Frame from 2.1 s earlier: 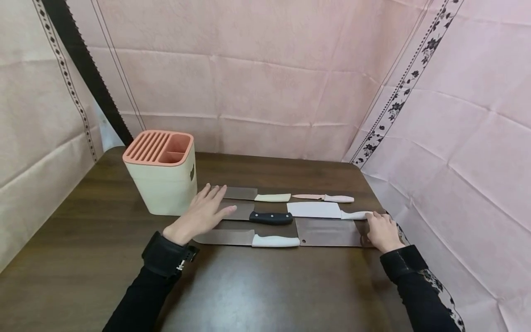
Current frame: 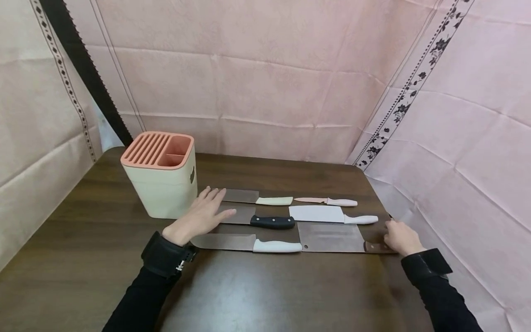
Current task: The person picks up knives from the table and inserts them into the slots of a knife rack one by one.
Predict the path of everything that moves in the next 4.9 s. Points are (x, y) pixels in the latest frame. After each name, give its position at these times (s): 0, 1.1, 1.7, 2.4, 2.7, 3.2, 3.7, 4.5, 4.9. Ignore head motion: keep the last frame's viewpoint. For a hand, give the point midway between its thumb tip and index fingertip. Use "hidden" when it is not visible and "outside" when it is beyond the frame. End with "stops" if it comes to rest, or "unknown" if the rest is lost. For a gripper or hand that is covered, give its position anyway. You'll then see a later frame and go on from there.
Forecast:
cleaver with brown wooden handle: (347, 239) (355, 237) (360, 224) (343, 216) (336, 209) (334, 187) (322, 177) (310, 175) (303, 171)
right hand: (386, 234) (402, 239) (412, 202) (373, 177) (363, 163) (356, 142) (337, 132) (324, 126) (315, 124)

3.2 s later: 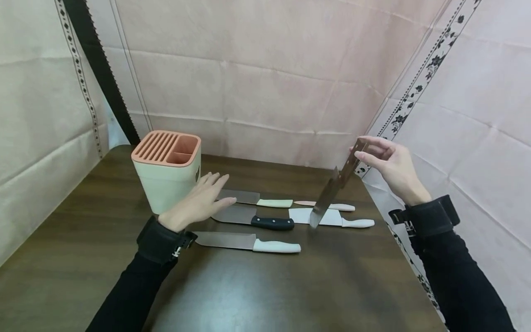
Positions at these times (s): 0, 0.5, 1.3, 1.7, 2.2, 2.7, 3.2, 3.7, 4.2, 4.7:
cleaver with brown wooden handle: (334, 185) (322, 177) (310, 174) (304, 170) (293, 171) (287, 170) (282, 171) (277, 172) (271, 172) (267, 173)
right hand: (355, 147) (338, 138) (325, 131) (317, 129) (306, 128) (299, 128) (293, 127) (286, 129) (279, 130) (275, 129)

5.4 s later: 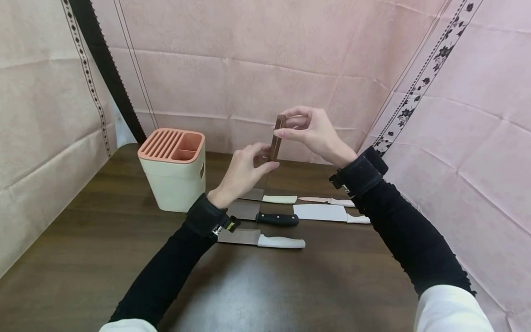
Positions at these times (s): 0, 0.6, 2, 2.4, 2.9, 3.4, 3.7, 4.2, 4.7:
cleaver with brown wooden handle: (270, 168) (260, 154) (221, 107) (209, 90) (187, 77) (168, 74) (169, 82) (168, 85) (171, 103)
left hand: (275, 158) (265, 137) (221, 71) (205, 55) (179, 39) (158, 36) (158, 46) (158, 52) (166, 78)
right hand: (275, 126) (282, 135) (290, 160) (289, 162) (286, 165) (285, 166) (284, 167) (285, 169) (288, 170)

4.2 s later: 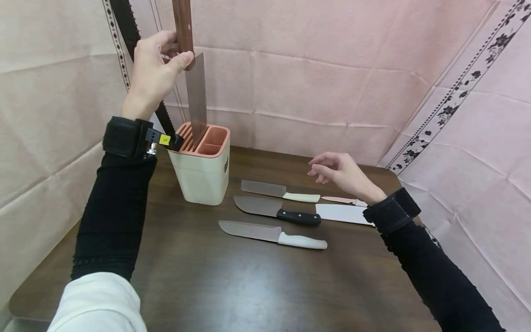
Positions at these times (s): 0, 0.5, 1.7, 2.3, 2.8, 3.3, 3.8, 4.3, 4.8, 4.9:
cleaver with brown wooden handle: (196, 80) (198, 100) (216, 134) (216, 141) (216, 144) (217, 145) (224, 144) stops
left hand: (188, 47) (194, 72) (200, 111) (199, 120) (199, 128) (197, 130) (196, 132) (192, 135) (194, 139) (195, 139)
right hand: (310, 167) (313, 169) (324, 176) (329, 179) (331, 180) (336, 181) (372, 196) (400, 215) (400, 220) (400, 220)

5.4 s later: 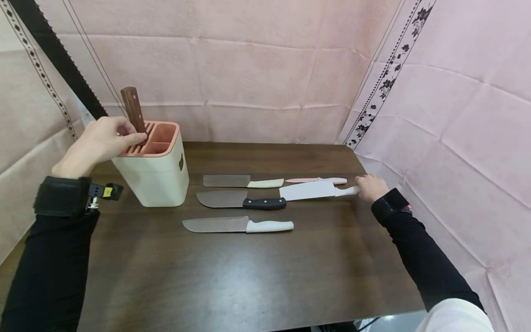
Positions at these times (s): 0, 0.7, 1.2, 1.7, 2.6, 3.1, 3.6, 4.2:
all-white knife with broad blade: (324, 189) (321, 174) (310, 164) (294, 162) (281, 157) (270, 158) (263, 158) (256, 159)
left hand: (138, 137) (139, 141) (152, 142) (155, 145) (195, 150) (205, 153) (211, 154) (221, 155)
right hand: (359, 189) (360, 162) (339, 148) (313, 137) (294, 123) (282, 121) (273, 120) (265, 119)

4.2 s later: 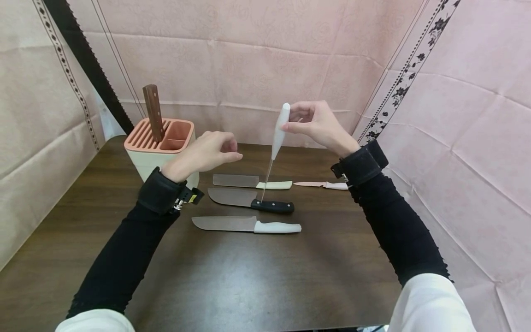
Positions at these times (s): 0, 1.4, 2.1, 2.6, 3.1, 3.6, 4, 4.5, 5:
all-white knife with broad blade: (272, 160) (257, 163) (253, 164) (251, 163) (250, 164) (239, 155) (223, 143) (201, 131) (178, 109)
left hand: (235, 155) (247, 154) (248, 154) (252, 151) (254, 146) (242, 133) (223, 115) (198, 100) (169, 72)
right hand: (280, 122) (263, 125) (259, 125) (257, 124) (256, 125) (263, 124) (268, 129) (268, 131) (268, 134)

